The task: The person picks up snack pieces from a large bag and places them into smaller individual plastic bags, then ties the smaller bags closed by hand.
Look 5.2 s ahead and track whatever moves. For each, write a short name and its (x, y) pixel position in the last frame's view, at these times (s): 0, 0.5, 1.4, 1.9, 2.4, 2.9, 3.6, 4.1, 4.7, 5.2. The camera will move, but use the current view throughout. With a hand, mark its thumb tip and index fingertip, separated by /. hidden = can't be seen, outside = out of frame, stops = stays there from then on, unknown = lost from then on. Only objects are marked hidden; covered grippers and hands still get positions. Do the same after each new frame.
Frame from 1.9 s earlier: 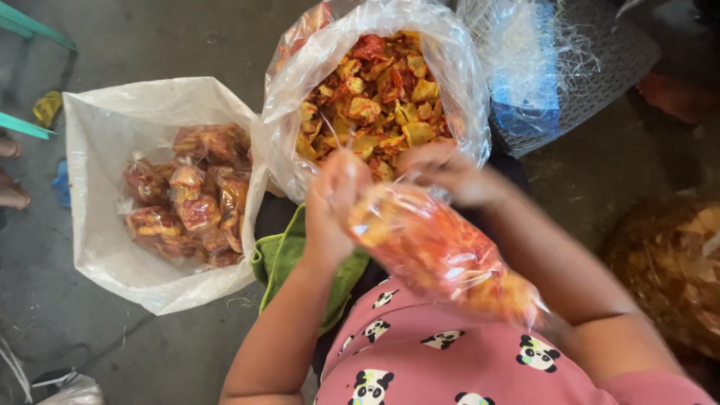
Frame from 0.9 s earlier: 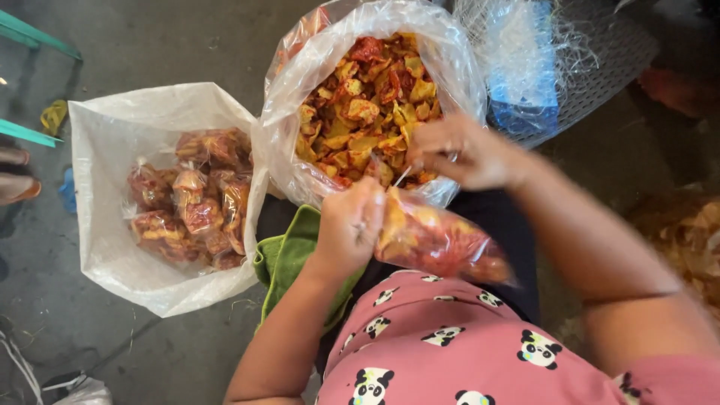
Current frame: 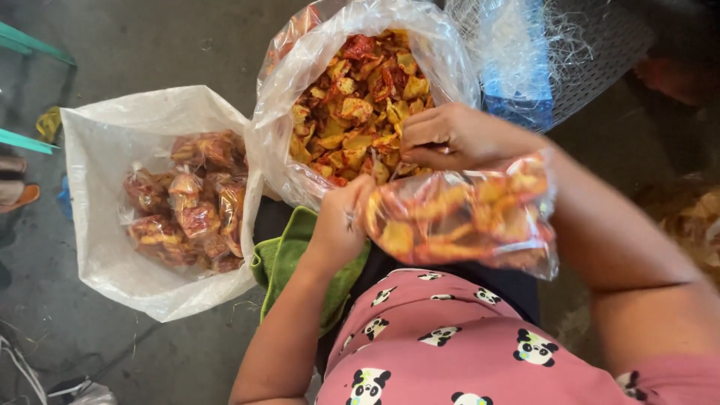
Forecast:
small filled snack bag: (464, 218) (423, 196) (452, 231) (453, 237) (617, 176) (609, 357) (471, 212) (446, 195) (452, 191) (458, 190)
thin white tying string: (390, 203) (388, 215) (441, 224) (481, 231) (455, 203) (508, 301) (461, 170) hidden hidden hidden
left hand: (368, 190)/(372, 211) (387, 174)/(377, 181) (435, 219)/(437, 206) (439, 230)/(439, 224) (475, 160)/(477, 157) (484, 354)/(488, 344) (442, 193)/(445, 190) (423, 183)/(423, 180) (434, 187)/(432, 187) (441, 189)/(440, 191)
right hand: (408, 158)/(410, 166) (401, 248)/(400, 250) (455, 212)/(471, 214) (502, 231)/(509, 248) (461, 248)/(457, 252) (540, 266)/(514, 267) (465, 182)/(469, 182) (454, 175)/(457, 157) (441, 197)/(447, 195) (455, 192)/(461, 189)

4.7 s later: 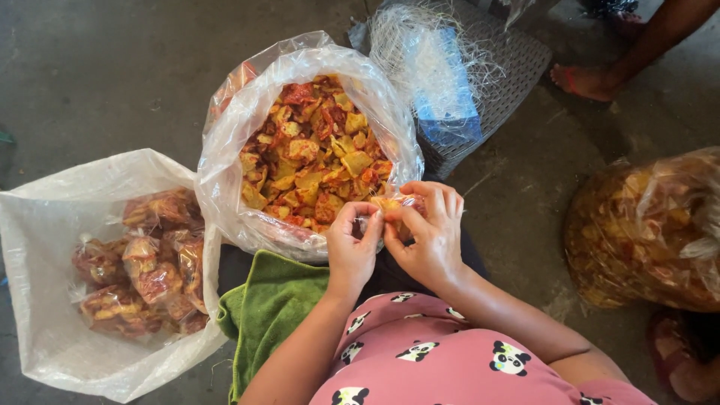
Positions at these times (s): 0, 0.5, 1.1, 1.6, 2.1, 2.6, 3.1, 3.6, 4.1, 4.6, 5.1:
small filled snack bag: (396, 214) (402, 213) (410, 206) (413, 214) (424, 223) (424, 221) (428, 224) (395, 220) (301, 240) (148, 300) (121, 300)
thin white tying string: hidden hidden hidden hidden hidden (432, 237) (441, 245) (310, 192) (232, 186) hidden hidden
left hand: (381, 212)/(379, 212) (387, 213)/(387, 215) (396, 213)/(397, 213) (388, 216)/(388, 212) (419, 237)/(418, 227) (413, 235)/(413, 229) (416, 241)/(417, 236) (342, 215)/(338, 207) (302, 250)/(270, 230) (147, 300)/(132, 316) (121, 305)/(92, 308)
right hand: (386, 221)/(390, 218) (398, 214)/(402, 210) (407, 214)/(405, 212) (440, 204)/(435, 202) (447, 221)/(440, 228) (463, 246)/(454, 247) (461, 245)/(474, 265) (416, 271)/(401, 187) (328, 265)/(313, 224) (362, 247)/(346, 230) (358, 259)/(345, 250)

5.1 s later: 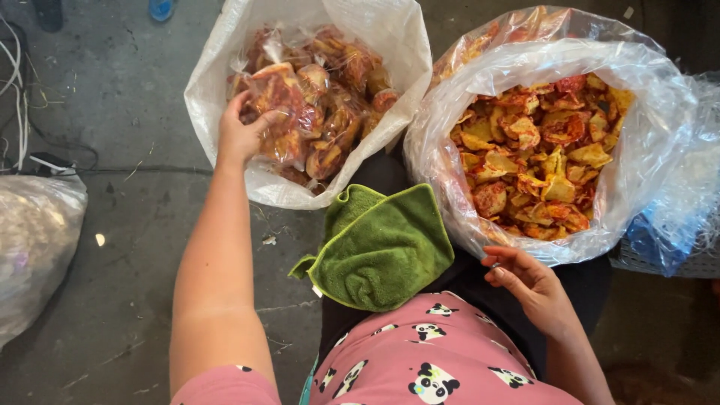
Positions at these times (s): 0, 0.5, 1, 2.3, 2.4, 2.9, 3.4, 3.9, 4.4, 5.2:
small filled snack bag: (279, 107) (269, 105) (262, 101) (267, 127) (267, 126) (270, 126) (260, 135) (288, 152) stops
white plastic sack: (307, 96) (307, 96) (307, 96) (307, 96) (307, 96) (307, 96) (307, 96) (330, 109) (314, 104) (318, 99)
left hand: (280, 112)/(254, 91) (271, 118)/(245, 93) (273, 128)/(243, 96) (273, 135)/(233, 118) (279, 129)/(229, 115) (288, 133)/(252, 115) (269, 141)/(228, 113) (246, 136)/(242, 159) (217, 116)/(219, 136) (442, 281)/(427, 262)
right hand: (498, 270)/(487, 250) (487, 274)/(476, 254) (480, 276)/(470, 257) (473, 279)/(464, 260) (473, 279)/(463, 261) (474, 278)/(464, 261) (477, 279)/(467, 261) (468, 278)/(463, 258) (463, 280)/(462, 249) (449, 258)/(442, 269)

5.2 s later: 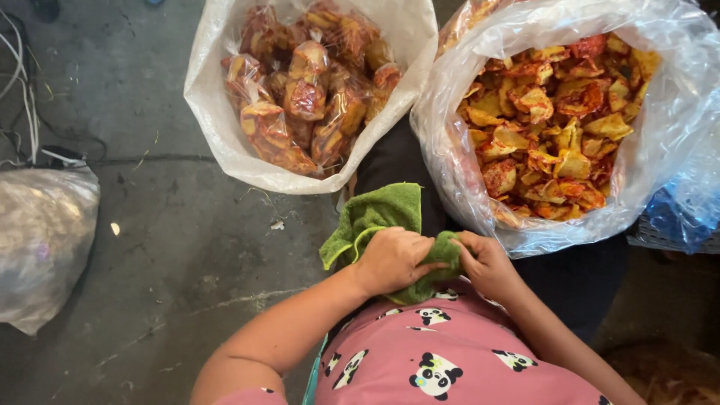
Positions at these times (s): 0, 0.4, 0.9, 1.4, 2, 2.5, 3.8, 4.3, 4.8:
small filled snack bag: (274, 137) (274, 137) (274, 137) hidden hidden (290, 109) (338, 137) stops
small filled snack bag: (306, 81) (306, 81) (306, 81) (306, 81) (306, 81) (306, 81) (306, 81) (300, 44) (313, 10)
small filled snack bag: (343, 34) (343, 34) (342, 31) (363, 51) (362, 47) (346, 33) stops
white plastic sack: (309, 85) (309, 85) (310, 65) (313, 68) (309, 69) (301, 58) stops
left hand: (443, 267)/(429, 248) (321, 93)/(308, 72) (317, 16)/(294, 3) (340, 0)/(309, 5) outside (299, 59)/(278, 63) (322, 29)/outside (301, 16)/(269, 19) (313, 7)/outside
right hand: (452, 243)/(444, 254) (467, 205)/(466, 150) (381, 6)/outside (398, 9)/outside (418, 3)/outside outside (431, 60)/(428, 20) (431, 94)/(422, 46) (431, 120)/(418, 75)

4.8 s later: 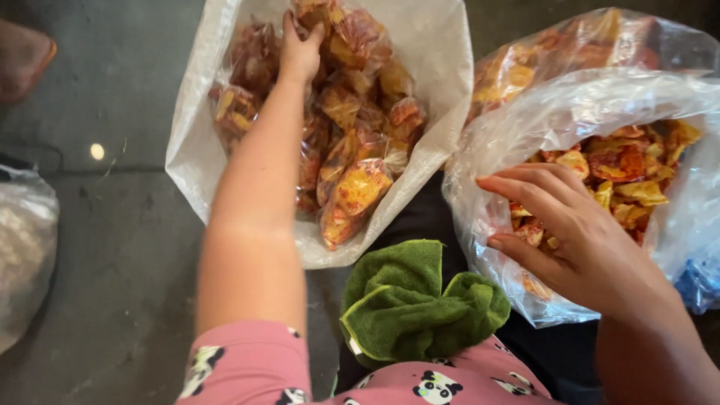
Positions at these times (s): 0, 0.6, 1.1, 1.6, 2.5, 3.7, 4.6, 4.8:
small filled snack bag: (317, 23) (314, 63) stops
small filled snack bag: (234, 115) (234, 115) (234, 115) (241, 105) (279, 130) (288, 148) (262, 138) (262, 138)
green towel: (419, 304) (419, 304) (419, 304) (419, 304) (419, 304) (419, 304) (439, 321) (477, 344)
left hand: (319, 23)/(290, 5) (217, 140)/(217, 137) (197, 114)/(183, 101) (269, 110)/(224, 126) (319, 74)/(310, 68) (271, 131)/(276, 107) (468, 340)/(469, 331) (513, 381)/(490, 341)
right hand: (492, 241)/(478, 183) (434, 192)/(431, 124) (429, 279)/(414, 224) (505, 342)/(484, 285) (609, 365)/(598, 314) (576, 353)/(566, 310) (674, 364)/(654, 325) (699, 308)/(703, 294)

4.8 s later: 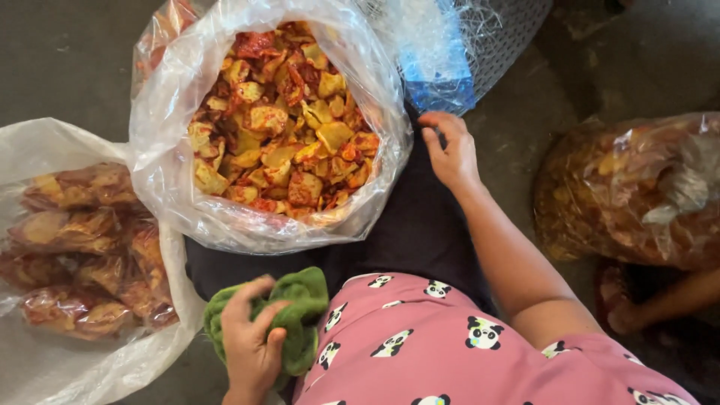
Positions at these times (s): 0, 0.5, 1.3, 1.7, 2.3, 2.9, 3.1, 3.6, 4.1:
green towel: (276, 317) (239, 358) stops
small empty clear plastic bag: hidden (441, 72) (427, 247) (313, 283) (363, 297) (406, 278) (403, 267) (379, 302) (334, 320)
left hand: (276, 331)/(286, 305) (273, 323)/(280, 291) (342, 294)/(347, 291) (316, 285)/(296, 285) (374, 304)/(357, 280) (401, 334)/(400, 323) (393, 314)/(385, 291) (351, 273)/(354, 283) (362, 265)/(355, 276)
right hand: (424, 130)/(418, 119) (425, 95)/(427, 92) (491, 185)/(472, 182) (359, 288)/(344, 241) (376, 305)/(377, 294) (398, 241)/(416, 255) (415, 226)/(427, 243) (413, 334)/(390, 278) (387, 357)/(369, 330)

